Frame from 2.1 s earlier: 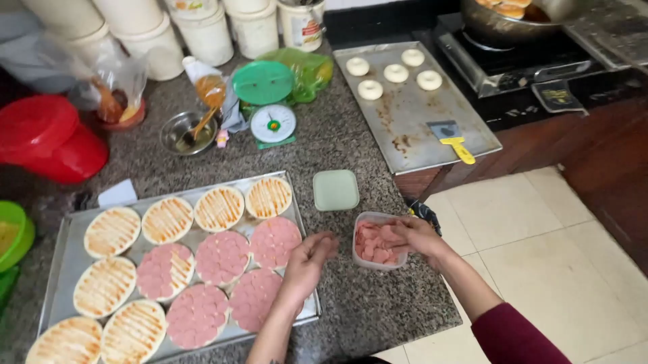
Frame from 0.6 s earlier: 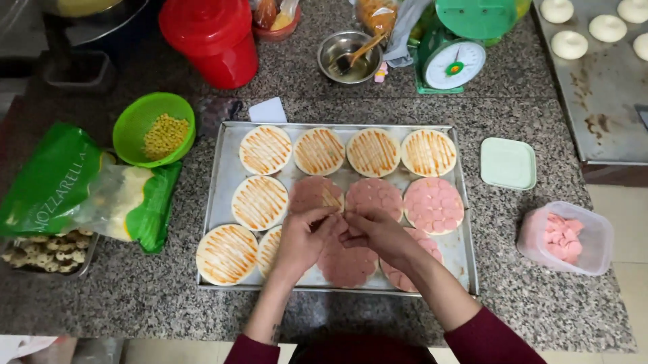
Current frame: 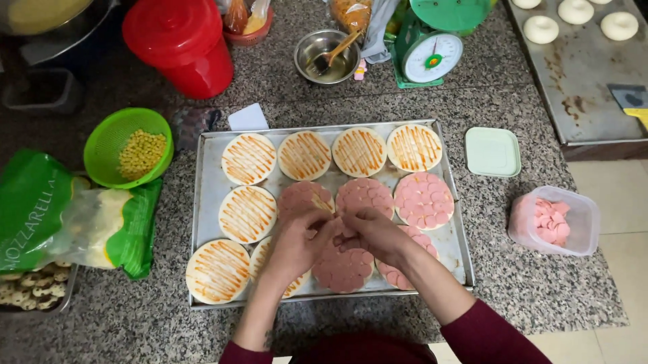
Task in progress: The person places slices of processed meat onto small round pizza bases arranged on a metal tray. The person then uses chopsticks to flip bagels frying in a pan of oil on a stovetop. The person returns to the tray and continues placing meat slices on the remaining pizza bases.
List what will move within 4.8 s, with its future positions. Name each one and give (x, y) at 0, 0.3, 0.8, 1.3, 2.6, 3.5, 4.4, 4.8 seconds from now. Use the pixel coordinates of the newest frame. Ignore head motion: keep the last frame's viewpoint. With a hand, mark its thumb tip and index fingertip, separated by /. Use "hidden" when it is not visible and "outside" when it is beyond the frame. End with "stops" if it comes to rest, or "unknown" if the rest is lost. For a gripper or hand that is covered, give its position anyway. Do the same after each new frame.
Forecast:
handful of pink meat slices: (341, 229) (338, 229) (337, 225) (359, 233) (367, 221) (368, 215) (360, 227) (361, 228)
left hand: (340, 222)/(339, 223) (330, 221)/(328, 221) (335, 224)/(332, 221) (319, 249)/(325, 249) (329, 210)/(326, 214) (328, 197)/(323, 201) (315, 218)/(311, 215) (331, 226)/(329, 230)
right hand: (340, 215)/(337, 226) (334, 219)/(333, 231) (333, 211)/(330, 223) (361, 214)/(357, 225) (366, 203)/(364, 215) (369, 199)/(362, 212) (357, 206)/(352, 225) (358, 207)/(354, 226)

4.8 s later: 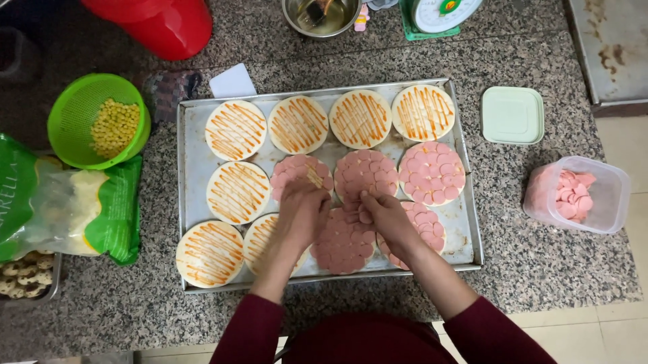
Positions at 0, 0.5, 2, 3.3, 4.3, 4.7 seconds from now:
handful of pink meat slices: (362, 210) (365, 210) (347, 221) (352, 211) (340, 205) (353, 196)
left hand: (330, 205)/(327, 208) (325, 194)/(319, 193) (331, 220)/(328, 221) (314, 206)/(308, 208) (324, 203)/(321, 201) (315, 173)/(316, 172)
right hand: (358, 187)/(354, 208) (362, 186)/(357, 207) (337, 201)/(342, 223) (348, 207)/(345, 202) (339, 201)/(334, 189) (348, 191)/(346, 190)

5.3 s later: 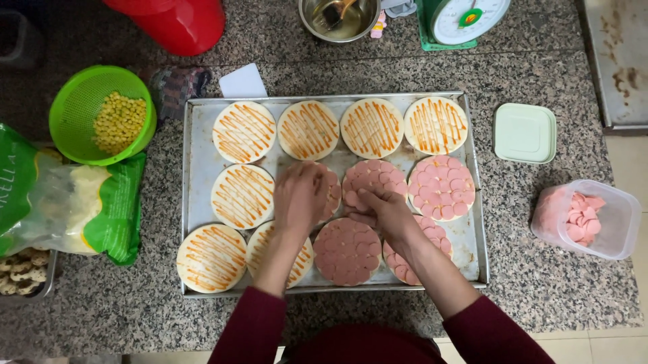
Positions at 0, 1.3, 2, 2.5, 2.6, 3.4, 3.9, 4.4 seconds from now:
handful of pink meat slices: (364, 204) (360, 203) (359, 204) (357, 205) (358, 205) (360, 216) (356, 213) (327, 257)
left hand: (327, 178)/(322, 180) (321, 190)/(317, 190) (326, 189)/(321, 198) (319, 188)/(313, 193) (318, 186)/(312, 191) (328, 205)/(325, 211) (318, 199)/(313, 205) (322, 260)/(319, 253)
right hand: (357, 190)/(351, 191) (359, 199)/(360, 197) (356, 198)/(357, 197) (355, 198)/(356, 201) (354, 198)/(351, 199) (356, 205)/(353, 209) (353, 206)/(349, 207) (321, 249)/(318, 252)

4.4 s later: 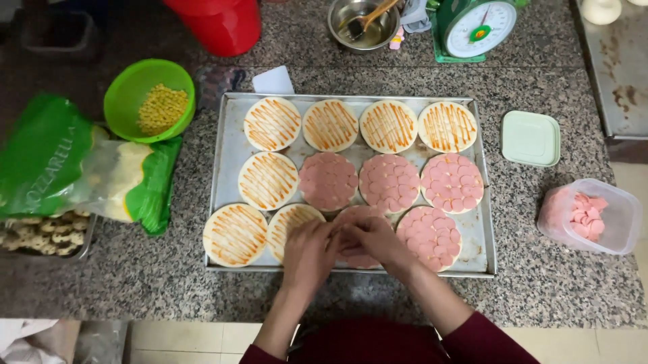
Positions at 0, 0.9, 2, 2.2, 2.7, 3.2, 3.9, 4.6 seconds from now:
handful of pink meat slices: (344, 235) (323, 236) (331, 220) (328, 221) (313, 224) (325, 225) (323, 225) (320, 237)
left hand: (340, 236)/(338, 230) (311, 238)/(310, 238) (299, 206)/(290, 218) (299, 206)/(290, 217) (306, 216)/(304, 218) (298, 222)/(296, 227) (294, 215)/(286, 228) (284, 234)/(283, 241)
right hand: (340, 225)/(336, 231) (320, 226)/(317, 230) (330, 211)/(329, 211) (324, 210)/(323, 210) (312, 221)/(310, 217) (320, 216)/(321, 220) (323, 222)/(324, 218) (320, 232)/(316, 229)

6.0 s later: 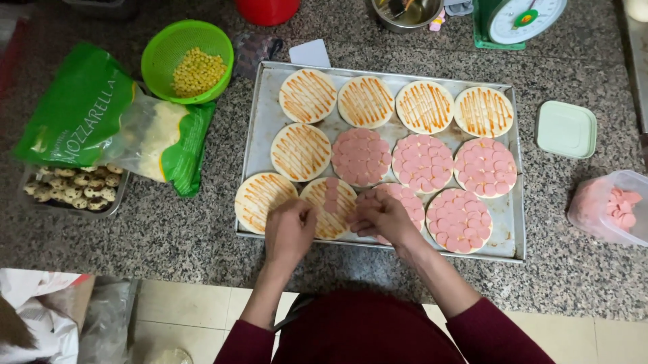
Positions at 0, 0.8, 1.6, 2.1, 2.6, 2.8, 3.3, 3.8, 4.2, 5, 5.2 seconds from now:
handful of pink meat slices: (359, 213) (357, 214) (349, 223) (366, 220) (357, 216) (347, 215) (350, 199) (361, 195) (362, 196) hidden hidden
left hand: (315, 211)/(313, 216) (326, 214)/(320, 219) (346, 218)/(346, 217) (338, 235)/(334, 236) (329, 226)/(322, 231) (340, 211)/(336, 210) (314, 184)/(311, 186) (322, 180)/(314, 186) (318, 179)/(311, 186) (319, 189)/(324, 181) (321, 187)/(326, 182)
right hand: (359, 210)/(355, 200) (355, 212)/(351, 206) (345, 217)/(344, 215) (363, 212)/(360, 207) (354, 214)/(352, 208) (347, 212)/(345, 205) (344, 193)/(344, 188) (357, 183)/(354, 185) stops

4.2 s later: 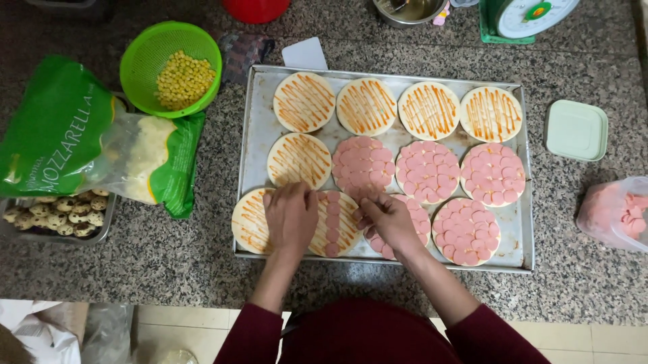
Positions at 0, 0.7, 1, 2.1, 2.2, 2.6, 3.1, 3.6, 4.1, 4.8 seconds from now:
left hand: (319, 197)/(312, 204) (321, 208)/(325, 198) (323, 209)/(327, 202) outside outside outside outside outside outside outside
right hand: (361, 202)/(356, 203) (363, 203)/(358, 206) (366, 202)/(358, 206) outside outside outside outside outside outside outside

